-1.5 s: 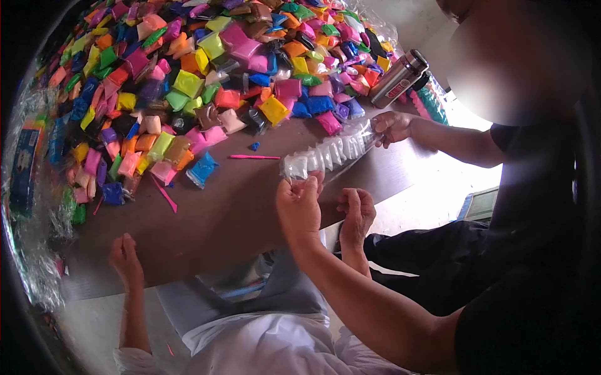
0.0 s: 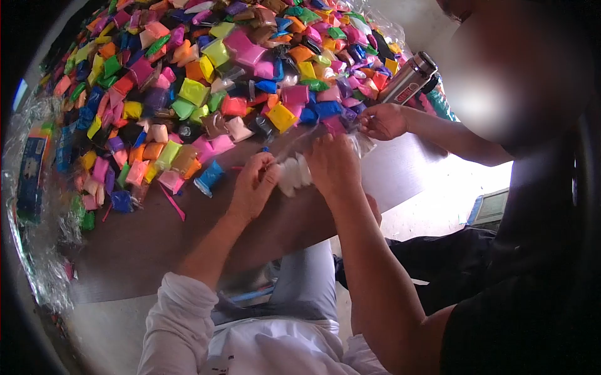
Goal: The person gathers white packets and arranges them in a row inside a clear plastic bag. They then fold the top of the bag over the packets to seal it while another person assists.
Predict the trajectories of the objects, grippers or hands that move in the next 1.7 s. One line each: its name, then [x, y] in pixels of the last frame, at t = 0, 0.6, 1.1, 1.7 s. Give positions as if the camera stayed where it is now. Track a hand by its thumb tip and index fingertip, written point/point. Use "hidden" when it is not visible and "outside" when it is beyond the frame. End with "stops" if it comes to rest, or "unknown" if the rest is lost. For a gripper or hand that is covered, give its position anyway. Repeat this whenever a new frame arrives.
right hand: [317, 162]/[316, 155] [332, 163]/[333, 159] [316, 214]/[320, 201] [301, 209]/[307, 188]

